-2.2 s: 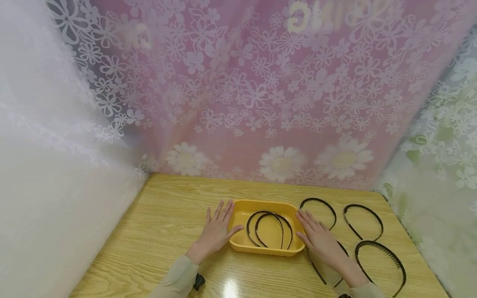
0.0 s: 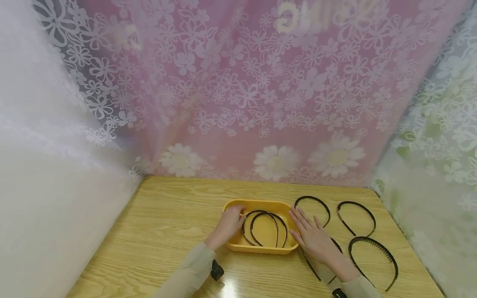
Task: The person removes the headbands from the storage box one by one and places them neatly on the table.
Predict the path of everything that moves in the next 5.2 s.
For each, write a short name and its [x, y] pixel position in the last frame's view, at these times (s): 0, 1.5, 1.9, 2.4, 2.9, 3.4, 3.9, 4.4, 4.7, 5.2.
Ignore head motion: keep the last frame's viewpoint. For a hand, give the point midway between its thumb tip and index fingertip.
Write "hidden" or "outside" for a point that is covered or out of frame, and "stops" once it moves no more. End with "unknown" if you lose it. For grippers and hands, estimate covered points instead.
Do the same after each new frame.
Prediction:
black toothed headband: [260, 227] [264, 227] [265, 226] [263, 219] [258, 213] [252, 210] [239, 204] [223, 201] [211, 200] [193, 202]
left hand: [251, 212] [256, 216] [257, 214] [254, 205] [250, 197] [244, 194] [231, 188] [215, 186] [203, 187] [185, 189]

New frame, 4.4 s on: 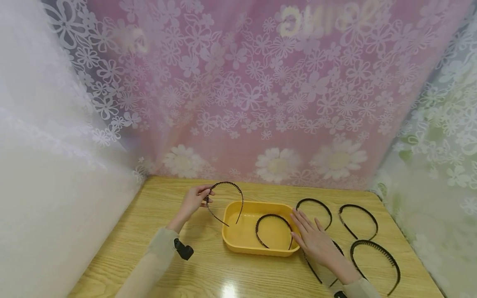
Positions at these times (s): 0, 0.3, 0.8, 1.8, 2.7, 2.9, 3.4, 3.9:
black toothed headband: [225, 202] [213, 201] [196, 202] [178, 214] [166, 215] stops
left hand: [217, 187] [205, 188] [188, 190] [172, 201] [165, 202] [164, 204] [163, 204] [170, 194]

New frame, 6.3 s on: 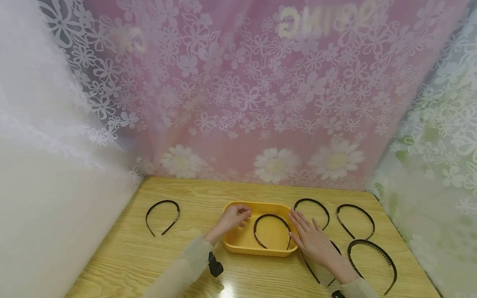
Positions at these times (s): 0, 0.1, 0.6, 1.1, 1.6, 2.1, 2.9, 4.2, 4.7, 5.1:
black toothed headband: [272, 231] [272, 231] [272, 231] [273, 229] [273, 229] [267, 224] [262, 211] [215, 196] [202, 199] [204, 208]
left hand: [256, 212] [257, 214] [260, 221] [264, 221] [265, 220] [259, 213] [251, 202] [205, 193] [193, 196] [195, 202]

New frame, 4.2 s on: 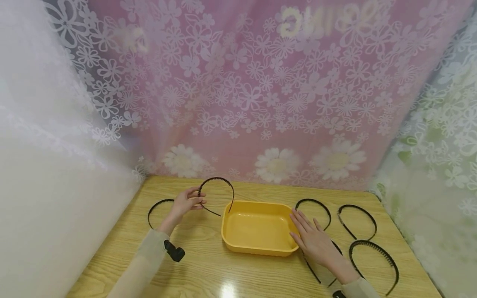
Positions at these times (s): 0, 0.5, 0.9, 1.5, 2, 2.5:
black toothed headband: [216, 195] [204, 198] [205, 207] [205, 217] [206, 218] hidden
left hand: [206, 192] [195, 195] [197, 201] [198, 208] [198, 209] unknown

